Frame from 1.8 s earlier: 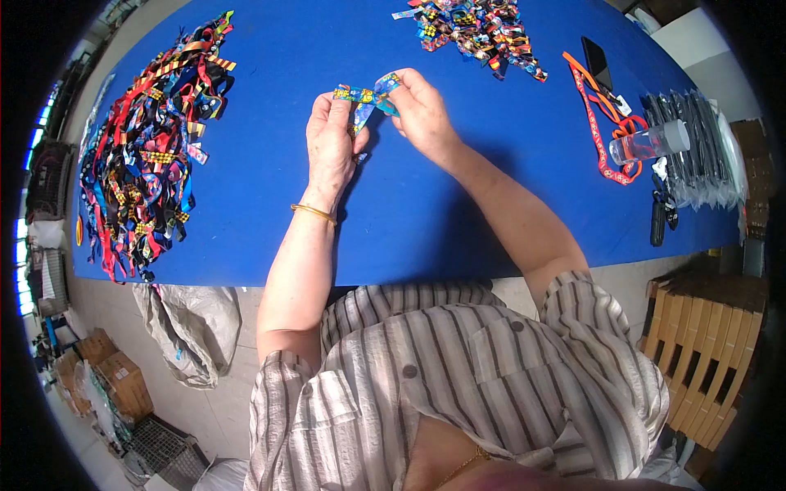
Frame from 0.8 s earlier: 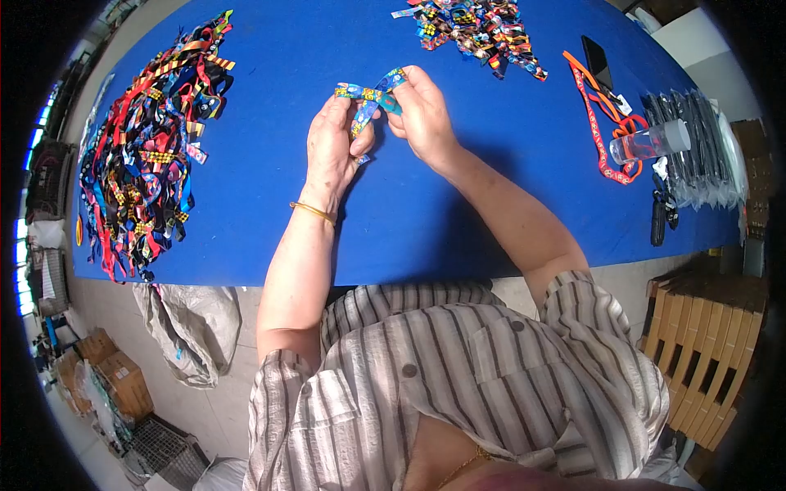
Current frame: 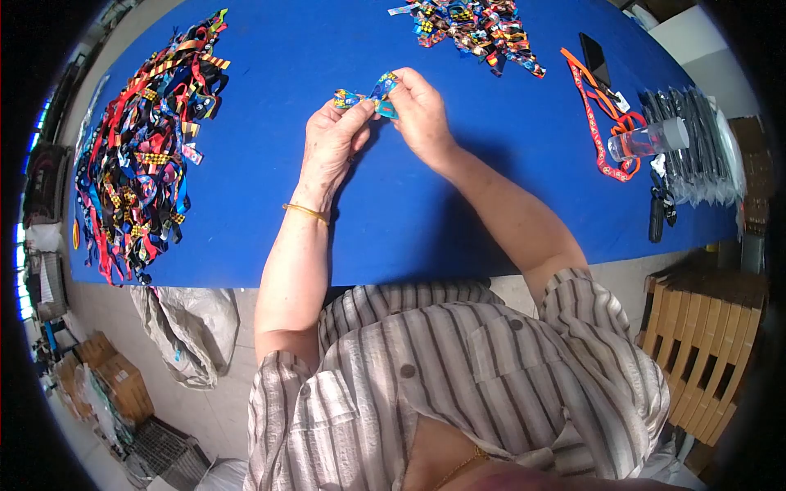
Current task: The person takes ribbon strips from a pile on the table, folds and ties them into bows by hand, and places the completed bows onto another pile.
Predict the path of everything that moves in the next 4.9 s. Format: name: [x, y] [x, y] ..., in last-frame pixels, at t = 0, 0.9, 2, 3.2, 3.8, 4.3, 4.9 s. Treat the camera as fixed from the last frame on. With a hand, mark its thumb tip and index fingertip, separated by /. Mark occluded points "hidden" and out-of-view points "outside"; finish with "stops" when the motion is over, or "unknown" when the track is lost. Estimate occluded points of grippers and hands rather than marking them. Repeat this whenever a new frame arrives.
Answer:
blue and yellow patterned ribbon: [371, 99] [358, 97] [363, 95] [386, 121] [371, 109] [375, 115] [379, 111]
left hand: [369, 102]/[369, 104] [363, 101]/[353, 103] [345, 95]/[352, 96] [385, 117]/[378, 123] [360, 102]/[369, 103] [328, 109]/[329, 99] [373, 147]/[379, 113]
right hand: [389, 83]/[383, 90] [371, 95]/[372, 95] [380, 70]/[383, 69] [373, 92]/[372, 95] [370, 99]/[376, 98] [383, 108]/[398, 105] [386, 96]/[393, 93]

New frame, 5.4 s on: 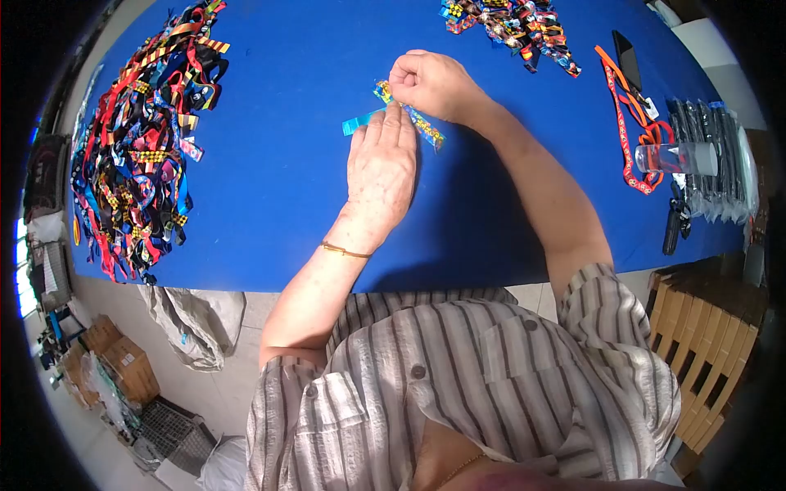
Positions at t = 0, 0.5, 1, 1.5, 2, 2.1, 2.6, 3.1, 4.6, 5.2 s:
blue and yellow patterned ribbon: [400, 108] [402, 101] [414, 101] [410, 95] [421, 93] [423, 93] [397, 88] [404, 104] stops
left hand: [401, 148]/[401, 110] [406, 147]/[404, 110] [410, 137]/[415, 106] [409, 127]/[410, 108] [403, 127]/[404, 112] [403, 128]/[404, 112] [407, 134]/[410, 112] [409, 135]/[405, 118] [420, 133]/[411, 104] [419, 131]/[409, 103]
right hand: [399, 88]/[402, 84] [397, 69]/[411, 75] [684, 259]/[641, 267] [698, 266]/[668, 271] [688, 266]/[667, 271] [685, 268]/[665, 273] [675, 275]/[662, 277] [457, 85]/[472, 86] [427, 98]/[436, 98] [434, 98]/[442, 95]

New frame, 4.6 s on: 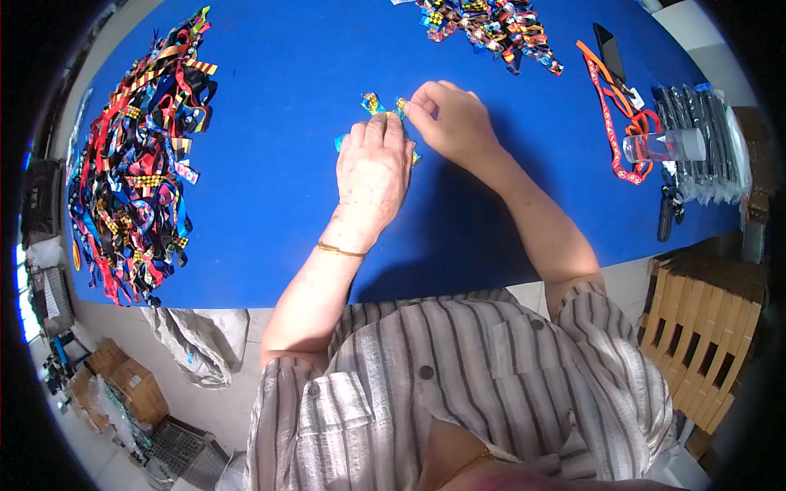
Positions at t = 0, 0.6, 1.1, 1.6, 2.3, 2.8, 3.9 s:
blue and yellow patterned ribbon: [386, 110] [389, 112] [386, 112] [387, 113] [402, 103] [394, 113] [411, 96]
left hand: [409, 144]/[398, 117] [407, 142]/[396, 116] [408, 143]/[396, 117] [408, 143]/[399, 120] [370, 119]/[357, 100] [391, 123]/[387, 113] [388, 120]/[396, 123]
right hand: [413, 109]/[422, 108] [420, 108]/[428, 105] [403, 111]/[421, 111] [406, 116]/[414, 108] [416, 107]/[424, 102] [412, 116]/[416, 109] [423, 94]/[427, 93]

